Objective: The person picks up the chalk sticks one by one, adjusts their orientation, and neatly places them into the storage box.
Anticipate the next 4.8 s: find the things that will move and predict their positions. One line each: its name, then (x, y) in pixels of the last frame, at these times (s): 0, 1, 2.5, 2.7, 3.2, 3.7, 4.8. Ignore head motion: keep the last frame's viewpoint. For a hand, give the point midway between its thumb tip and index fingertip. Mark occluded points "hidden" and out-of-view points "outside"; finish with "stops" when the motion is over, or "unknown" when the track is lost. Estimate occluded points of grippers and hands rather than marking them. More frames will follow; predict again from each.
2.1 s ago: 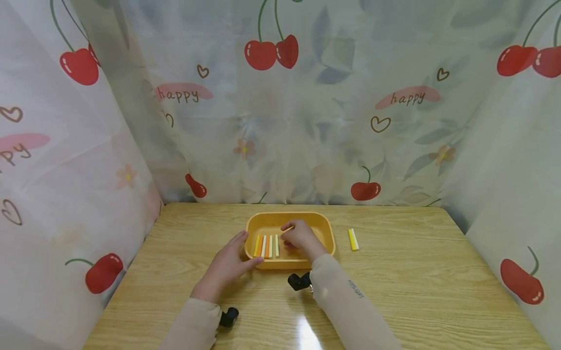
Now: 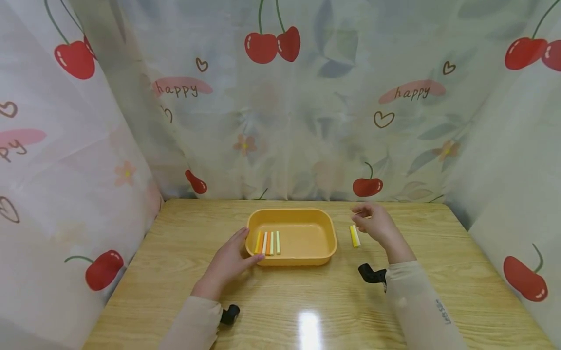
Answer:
white chalk stick: (358, 236) (358, 236) (362, 240) (363, 242) (368, 240) (369, 231) (345, 215)
right hand: (349, 212) (353, 222) (356, 231) (357, 234) (361, 229) (362, 220) (340, 203)

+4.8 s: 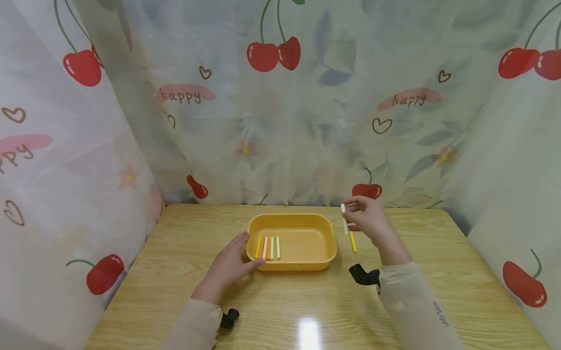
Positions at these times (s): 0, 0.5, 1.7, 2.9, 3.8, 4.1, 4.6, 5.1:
white chalk stick: (345, 219) (322, 217) (289, 240) (281, 247) stops
right hand: (339, 207) (318, 206) (287, 230) (285, 236) (287, 230) (289, 226) (298, 222) (317, 219)

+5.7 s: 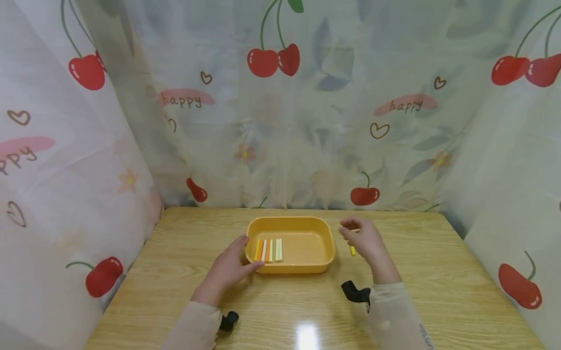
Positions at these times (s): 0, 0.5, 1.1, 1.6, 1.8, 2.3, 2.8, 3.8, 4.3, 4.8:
yellow chalk stick: (352, 246) (352, 246) (352, 246) (351, 243) (351, 244) (351, 245) (353, 246) (358, 234) (354, 227) (334, 223)
right hand: (337, 224) (348, 224) (348, 230) (348, 234) (347, 235) (346, 237) (347, 239) (352, 225) (347, 217) (330, 212)

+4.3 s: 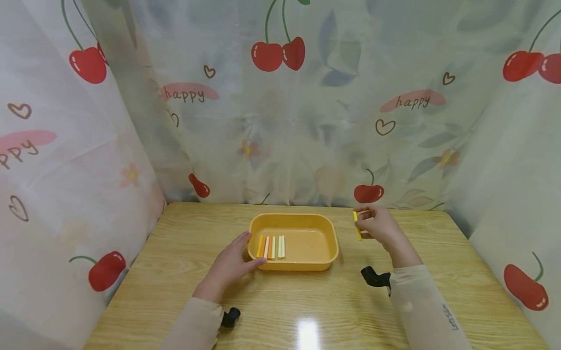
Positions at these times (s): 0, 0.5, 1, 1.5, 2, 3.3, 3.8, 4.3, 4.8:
yellow chalk stick: (358, 226) (337, 221) (313, 225) (296, 235) (292, 243) (287, 247) stops
right hand: (350, 215) (334, 210) (311, 215) (295, 225) (291, 235) (291, 235) (295, 228) (310, 225) unknown

